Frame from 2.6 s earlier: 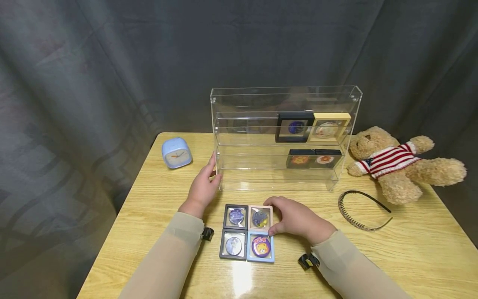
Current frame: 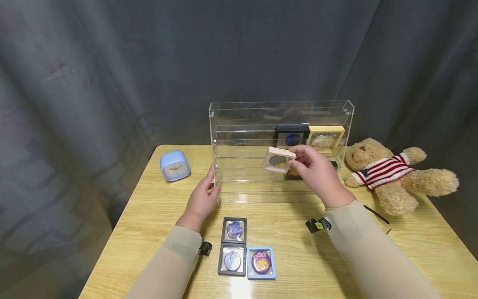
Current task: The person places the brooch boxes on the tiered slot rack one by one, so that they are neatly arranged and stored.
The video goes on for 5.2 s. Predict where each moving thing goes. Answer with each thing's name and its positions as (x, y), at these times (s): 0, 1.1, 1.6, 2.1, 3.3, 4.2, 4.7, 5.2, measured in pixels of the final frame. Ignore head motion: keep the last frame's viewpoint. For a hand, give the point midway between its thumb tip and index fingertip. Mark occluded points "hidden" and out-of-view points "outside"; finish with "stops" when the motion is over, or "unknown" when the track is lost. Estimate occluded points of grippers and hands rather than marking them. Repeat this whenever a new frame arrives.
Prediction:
peach brooch box: (279, 160) (278, 155) (276, 159) (275, 166) (274, 170) stops
light blue brooch box: (261, 262) (261, 262) (261, 262) (261, 262) (261, 262) (261, 262) (261, 262) (263, 250)
right hand: (293, 156) (292, 152) (287, 156) (286, 161) (287, 168) (270, 246) (270, 266) (272, 253)

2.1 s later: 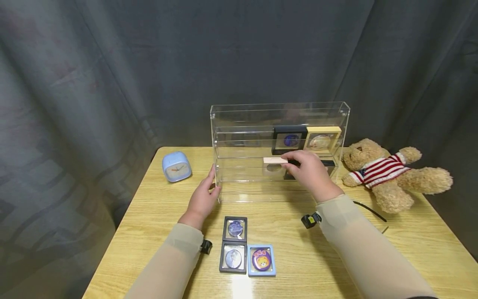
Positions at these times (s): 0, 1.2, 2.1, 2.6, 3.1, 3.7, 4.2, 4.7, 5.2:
light blue brooch box: (261, 260) (261, 260) (261, 260) (261, 260) (263, 248) (275, 220) (297, 191) (309, 180) (319, 180)
right hand: (285, 161) (286, 167) (270, 243) (270, 263) (272, 251) (285, 222) (309, 191) (322, 178) (333, 177)

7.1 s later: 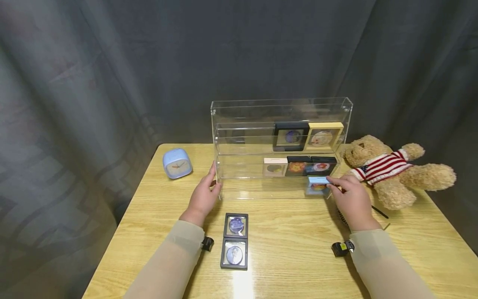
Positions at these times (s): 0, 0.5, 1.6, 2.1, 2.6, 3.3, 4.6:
black box with dark blue brooch: (236, 225) (236, 225) (236, 225) (236, 225) (237, 225) (240, 225) (260, 201)
right hand: (333, 182) (333, 184) (277, 199) (249, 220) (244, 227) (248, 228) (270, 200)

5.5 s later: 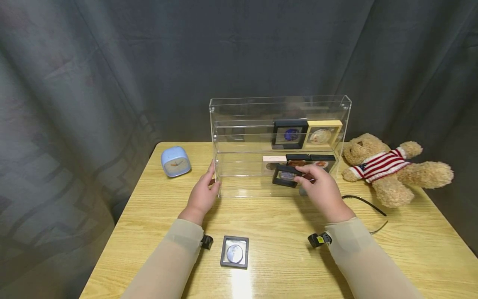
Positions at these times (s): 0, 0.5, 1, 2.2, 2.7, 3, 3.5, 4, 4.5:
black box with dark blue brooch: (286, 176) (295, 172) (295, 181) (292, 188) stops
right hand: (299, 174) (307, 171) (308, 178) (309, 182) (290, 186) (270, 200) (244, 230) (238, 251) (239, 257)

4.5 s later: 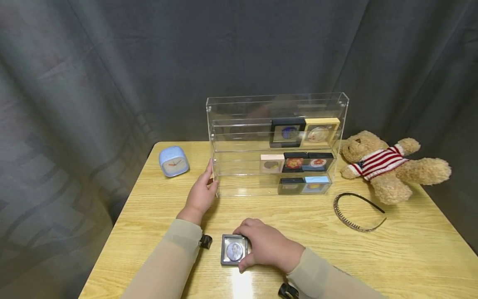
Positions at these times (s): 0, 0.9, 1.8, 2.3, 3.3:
black box with pale blue brooch: (235, 250) (241, 240) (260, 201) (269, 184) (271, 175)
right hand: (238, 256) (245, 239) (267, 199) (277, 180) (281, 171)

